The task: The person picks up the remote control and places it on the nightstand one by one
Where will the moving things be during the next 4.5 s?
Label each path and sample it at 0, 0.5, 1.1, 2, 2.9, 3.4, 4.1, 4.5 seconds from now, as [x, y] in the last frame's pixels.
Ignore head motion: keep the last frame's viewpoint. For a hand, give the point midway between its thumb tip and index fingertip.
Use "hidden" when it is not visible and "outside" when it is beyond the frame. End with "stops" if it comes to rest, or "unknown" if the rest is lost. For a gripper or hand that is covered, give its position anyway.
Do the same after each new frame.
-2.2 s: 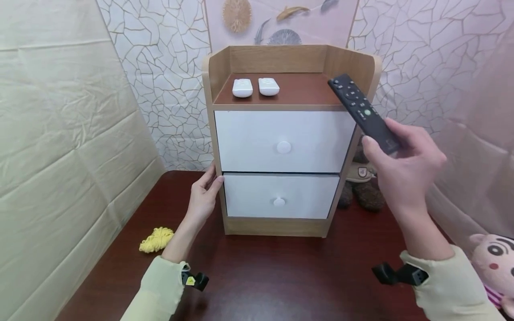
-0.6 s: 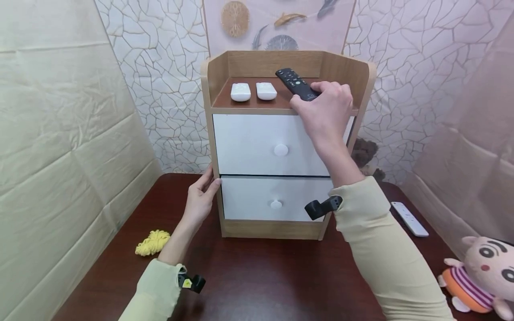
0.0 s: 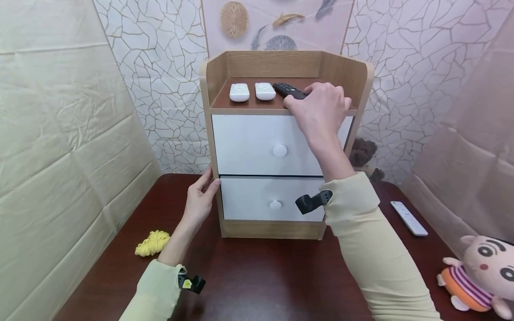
right hand: [303, 98] [304, 96] [306, 98] [302, 97] [415, 133] [420, 179] [421, 211] [425, 218]

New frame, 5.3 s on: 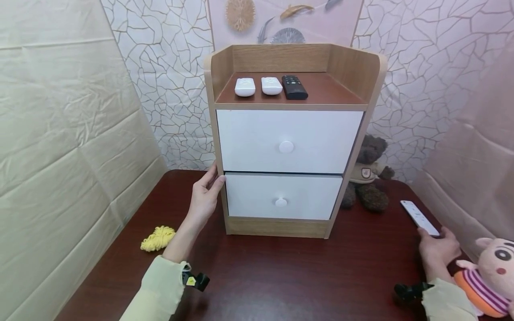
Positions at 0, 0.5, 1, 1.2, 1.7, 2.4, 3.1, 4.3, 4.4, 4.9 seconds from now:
slim white remote control: [420, 218] [418, 217] [418, 217] [418, 217] [418, 219] [422, 214] [419, 177] [418, 143] [419, 141] [399, 129]
right hand: [436, 226] [432, 228] [428, 229] [428, 229] [426, 231] [430, 224] [428, 192] [438, 170] [439, 171] [417, 160]

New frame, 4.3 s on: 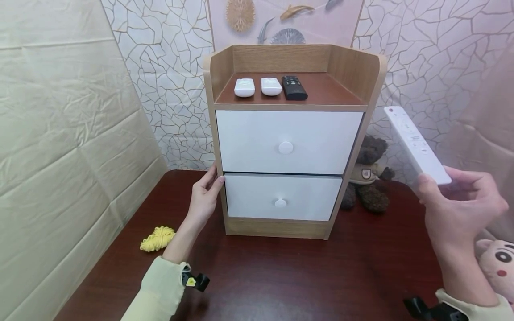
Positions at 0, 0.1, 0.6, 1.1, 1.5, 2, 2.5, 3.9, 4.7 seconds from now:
slim white remote control: [416, 144] [417, 142] [394, 131] [364, 105] [343, 89] [330, 71] [324, 65] [321, 85] [319, 85]
right hand: [438, 172] [438, 172] [417, 161] [385, 126] [362, 106] [347, 87] [338, 80] [328, 87] [328, 87]

